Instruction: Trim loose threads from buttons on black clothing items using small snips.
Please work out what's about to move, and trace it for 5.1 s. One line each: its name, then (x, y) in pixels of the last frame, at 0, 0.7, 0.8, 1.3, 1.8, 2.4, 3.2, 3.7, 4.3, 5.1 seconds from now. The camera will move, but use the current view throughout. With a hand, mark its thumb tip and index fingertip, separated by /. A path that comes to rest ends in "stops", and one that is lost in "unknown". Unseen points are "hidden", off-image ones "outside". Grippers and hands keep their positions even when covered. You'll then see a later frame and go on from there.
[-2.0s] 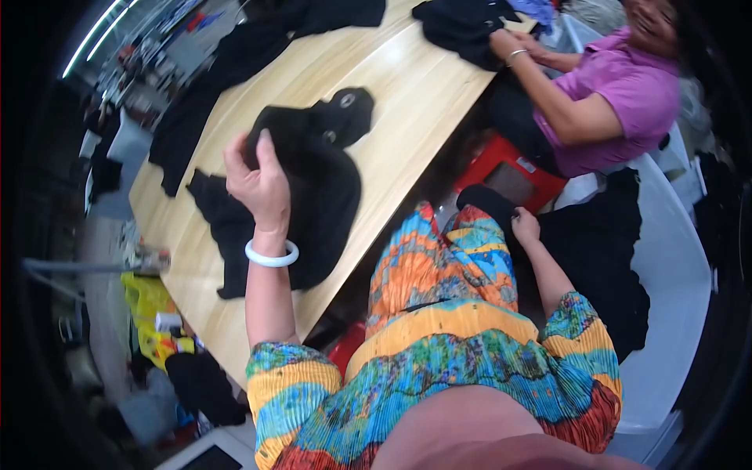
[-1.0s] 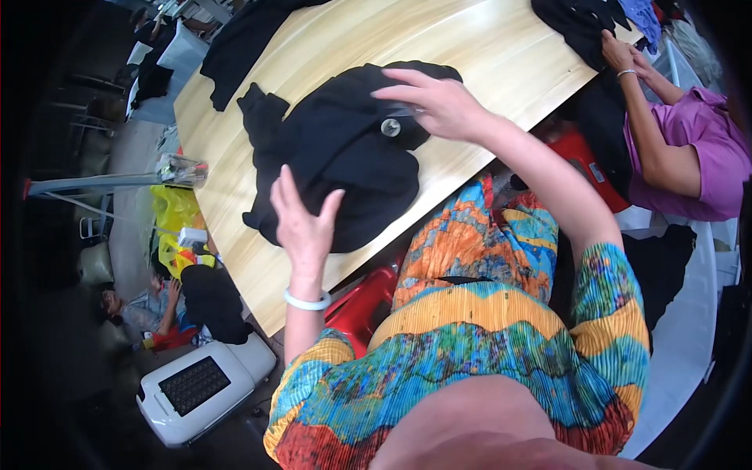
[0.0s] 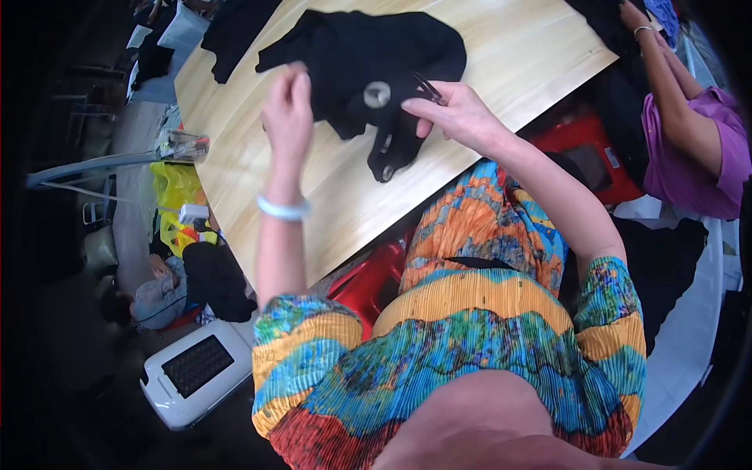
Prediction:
black knit garment with large buttons: (370, 73) (376, 78) (371, 82) (384, 75) (378, 108) (380, 86) (388, 78) (397, 81) (403, 81) (395, 86)
small metal thread snips: (430, 92) (402, 114) (397, 118) (369, 141) (448, 65) (458, 65) (473, 82) (464, 78) (488, 63) (498, 60)
left hand: (303, 76)/(301, 72) (386, 119)/(397, 123) (379, 138)/(389, 132) (351, 16)/outside (358, 47)/(393, 47) (388, 116)/(374, 76) (400, 117)/(394, 94) (396, 111)/(400, 103) (381, 79)/(386, 82) (420, 131)/(418, 92)
right hand: (406, 103)/(414, 114) (424, 186)/(417, 174) (410, 188)/(409, 178) (356, 142)/(356, 127) (414, 87)/(411, 47) (424, 86)/(415, 74) (443, 102)/(428, 91) (436, 100)/(424, 90) (457, 82)/(445, 75) (477, 53)/(469, 52)

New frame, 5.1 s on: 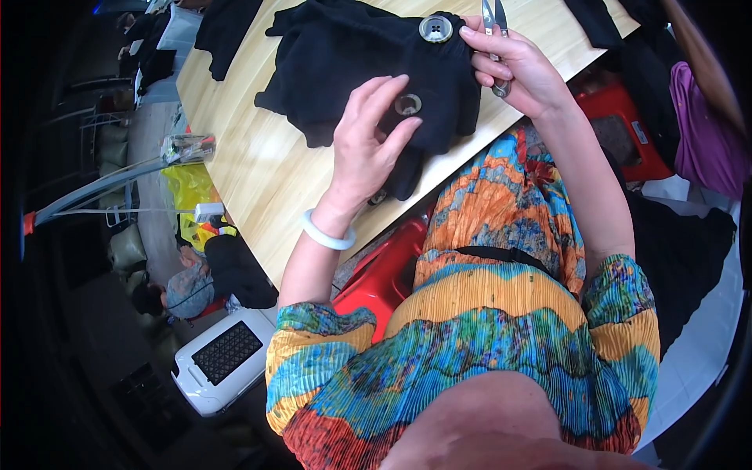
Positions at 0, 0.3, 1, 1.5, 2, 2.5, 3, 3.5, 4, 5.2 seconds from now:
black knit garment with large buttons: (376, 76) (376, 73) (372, 74) (369, 71) (372, 78) (371, 85) (377, 80) (373, 78) (375, 78) (359, 65)
small metal thread snips: (496, 35) (492, 35) (437, 68) (406, 96) (463, 51) (445, 28) (487, 13) (433, 74) (453, 26) (406, 36)
left hand: (413, 122)/(404, 79) (411, 103)/(408, 93) (363, 66)/(370, 77) (367, 72)/(375, 83) (320, 102)/(348, 102) (339, 101)/(357, 96) (377, 118)/(384, 78) (386, 97)/(392, 62) (363, 121)/(386, 99) (379, 98)/(381, 70)
right hand: (469, 29)/(461, 29) (464, 31)/(450, 25) (440, 84)/(449, 55) (413, 101)/(424, 85) (436, 63)/(437, 30) (428, 57)/(415, 40) (461, 23)/(458, 9) (418, 103)/(404, 47) (430, 47)/(420, 12) (383, 73)/(383, 44)

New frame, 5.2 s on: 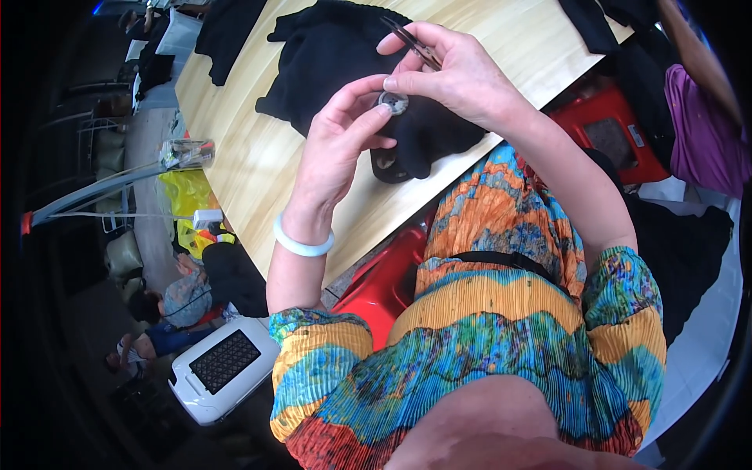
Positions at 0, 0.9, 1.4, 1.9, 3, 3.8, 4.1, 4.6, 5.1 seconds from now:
black knit garment with large buttons: (367, 73) (363, 74) (369, 76) (365, 78) (365, 75) (365, 64) (383, 60) (391, 70) (374, 70)
small metal thread snips: (414, 45) (411, 93) (408, 71) (412, 64) (416, 108) (418, 82) (439, 39) (442, 11) outside
left hand: (386, 106)/(388, 78) (365, 88)/(374, 85) (352, 76)/(361, 76) (397, 107)/(385, 104) (379, 80)/(390, 84) (399, 82)/(408, 82) (369, 66)/(378, 63) (319, 51)/(326, 50) (407, 99)/(388, 74)
right hand: (391, 81)/(390, 52) (412, 99)/(417, 83) (400, 94)/(379, 63) (400, 88)/(393, 66) (426, 113)/(431, 115) (426, 83)/(431, 95) (422, 63)/(422, 39) (434, 37)/(434, 1) (444, 23)/outside

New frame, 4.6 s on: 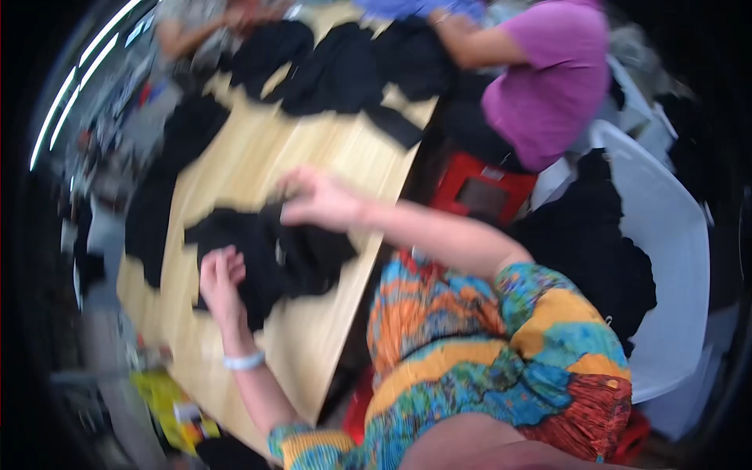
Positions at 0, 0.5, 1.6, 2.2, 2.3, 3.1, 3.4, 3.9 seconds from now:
black knit garment with large buttons: (273, 253) (262, 256) (274, 271) (279, 267) (279, 268) (278, 270) stops
small metal thread snips: (288, 194) (297, 176) (301, 236) (311, 239) (313, 245) (285, 266) (310, 204) (318, 242)
left hand: (223, 250)/(227, 247) (293, 267)/(274, 254) (297, 281)/(283, 270) (285, 276)/(280, 274) (280, 278)/(276, 277) (225, 289)/(235, 295) (252, 308)/(265, 307) (279, 281)/(287, 281)
right hand: (289, 217)/(281, 188) (287, 208)/(283, 181) (297, 249)/(288, 236) (304, 253)/(299, 237) (302, 259)/(302, 239) (291, 263)/(291, 251) (308, 218)/(307, 204) (313, 255)/(303, 236)

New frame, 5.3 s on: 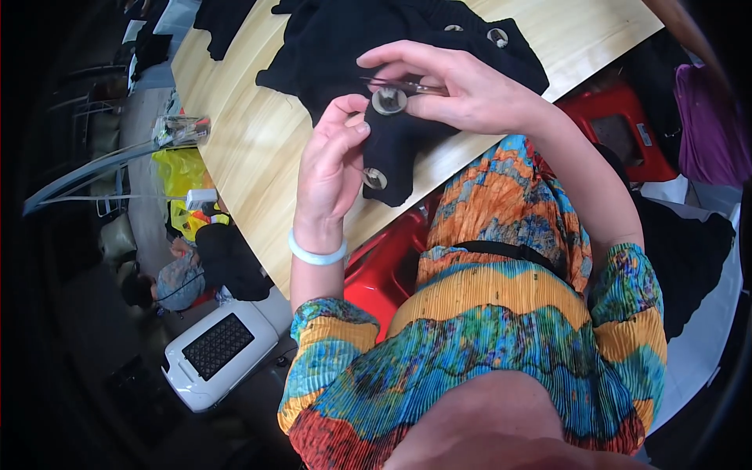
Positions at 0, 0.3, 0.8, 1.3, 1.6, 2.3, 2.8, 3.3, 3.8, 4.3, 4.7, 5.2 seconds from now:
black knit garment with large buttons: (394, 65) (388, 66) (391, 63) (398, 62) (399, 63) (408, 63) (412, 61) (413, 59) (409, 61) (404, 63) (402, 62) (408, 59)
small metal thread snips: (405, 86) (406, 62) (409, 70) (412, 87) (419, 77) (457, 112) (453, 117) (457, 107) (456, 98) (442, 85) (441, 97) (436, 92)
left hand: (364, 126)/(367, 100) (368, 119)/(374, 107) (384, 120)/(378, 116) (376, 125)/(375, 125) (381, 123)/(385, 108) (397, 109)/(413, 115) (404, 113)/(415, 117) (392, 106)/(410, 111) (384, 95)/(406, 104) (383, 85)/(397, 96) (385, 88)/(395, 92) (401, 114)/(388, 91)
right hand: (416, 98)/(373, 61) (401, 89)/(386, 57) (401, 93)/(390, 61) (413, 106)/(400, 73) (411, 98)/(398, 65) (472, 126)/(468, 103) (469, 127)/(468, 107) (469, 118)/(470, 102) (458, 113)/(455, 85) (442, 110)/(412, 61) (439, 104)/(419, 68) (435, 94)/(425, 66)

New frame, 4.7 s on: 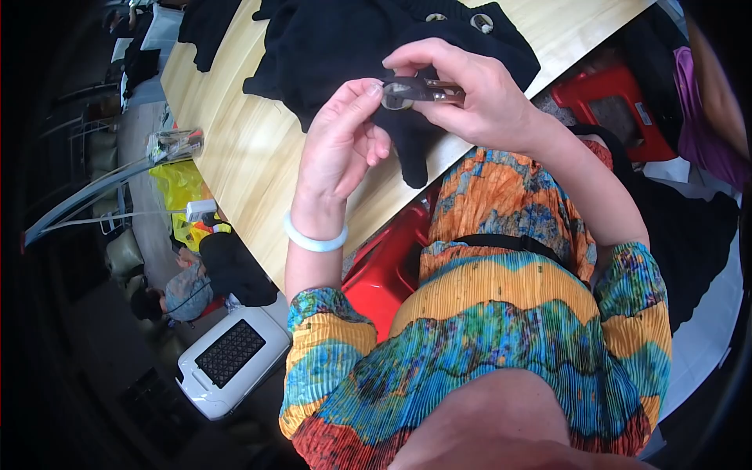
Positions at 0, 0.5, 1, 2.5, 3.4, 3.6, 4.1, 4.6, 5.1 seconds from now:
black knit garment with large buttons: (382, 59) (390, 54) (388, 55) (387, 57) (395, 58) (396, 64) (390, 72) (381, 75) (383, 84)
small metal thread snips: (425, 90) (420, 86) (403, 90) (403, 95) (440, 92) (445, 108) (446, 65) (449, 113) (437, 136)
left hand: (367, 87)/(378, 89) (387, 111)/(373, 89) (381, 100)/(376, 98) (378, 89)/(385, 87) (347, 128)/(361, 131) (280, 162)/(276, 157) (402, 158)/(399, 125) (368, 175)/(351, 133) (364, 156)/(347, 135)
right hand: (424, 98)/(399, 62) (420, 88)/(406, 61) (405, 87)/(396, 67) (420, 97)/(418, 108) (434, 118)/(425, 83) (434, 128)/(426, 96) (429, 98)/(428, 70) (432, 122)/(414, 80) (438, 155)/(435, 119)

